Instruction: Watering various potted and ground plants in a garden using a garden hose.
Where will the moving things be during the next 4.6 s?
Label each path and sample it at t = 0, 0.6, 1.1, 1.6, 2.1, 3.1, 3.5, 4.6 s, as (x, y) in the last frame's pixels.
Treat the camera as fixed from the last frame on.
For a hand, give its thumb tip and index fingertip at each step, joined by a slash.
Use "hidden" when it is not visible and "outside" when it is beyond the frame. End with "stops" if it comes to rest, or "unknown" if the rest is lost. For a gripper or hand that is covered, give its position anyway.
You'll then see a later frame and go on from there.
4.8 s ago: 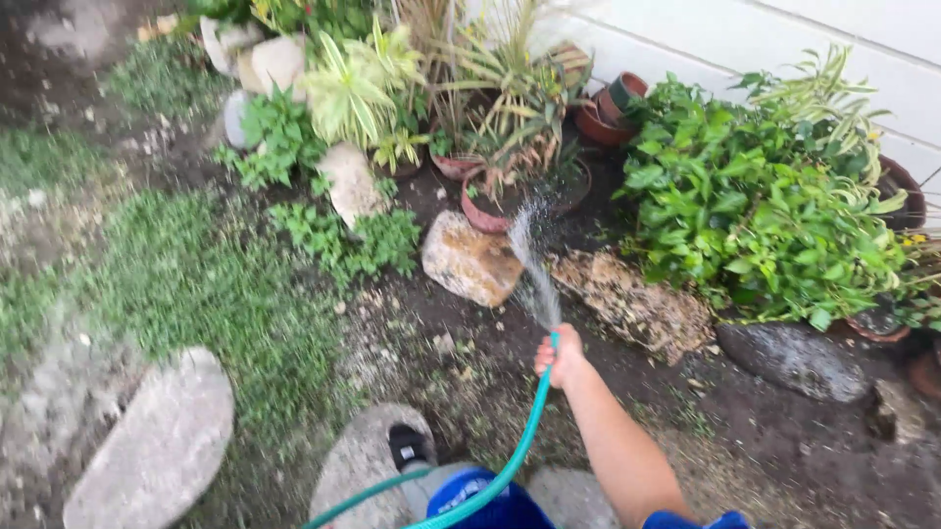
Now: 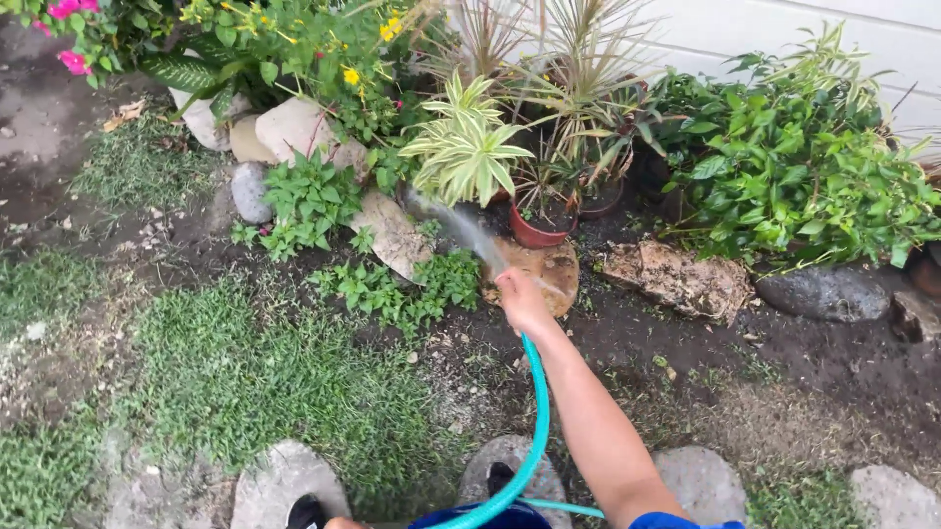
teal garden hose: (541, 426) (303, 448) (291, 356) (291, 324) (247, 324) (130, 252) (171, 230) (75, 129)
right hand: (506, 280)/(497, 286) (320, 282)/(310, 289) (309, 191)/(305, 195) (241, 160)/(243, 176) (227, 167)/(232, 180) (129, 54)/(140, 65) outside/(95, 13) outside

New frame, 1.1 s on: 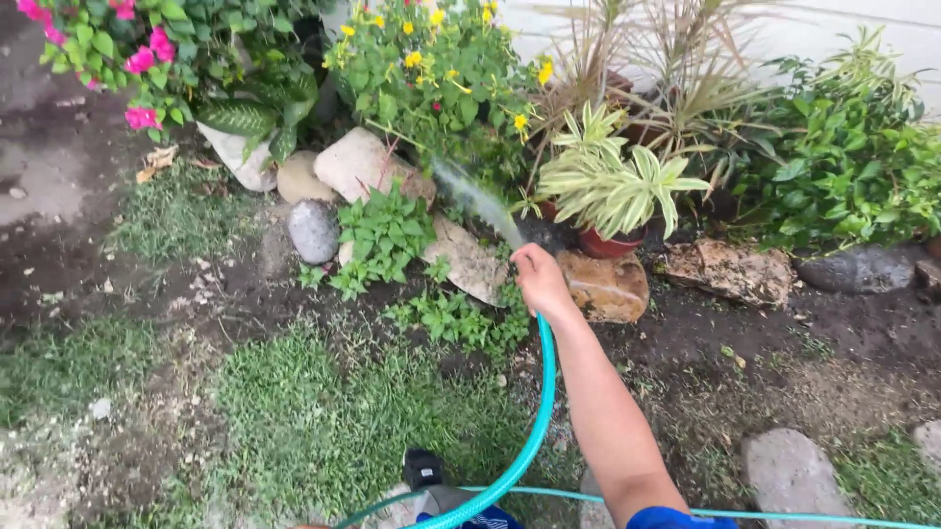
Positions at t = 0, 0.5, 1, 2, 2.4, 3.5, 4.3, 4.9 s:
teal garden hose: (543, 423) (521, 390) (483, 396) (436, 352) (486, 326) (523, 262) (520, 335) (505, 317)
right hand: (524, 257)/(512, 260) (441, 231)/(438, 246) (425, 239)/(421, 249) (395, 151)/(391, 157) (377, 101)/(378, 116) outside (333, 9)/(332, 36) outside

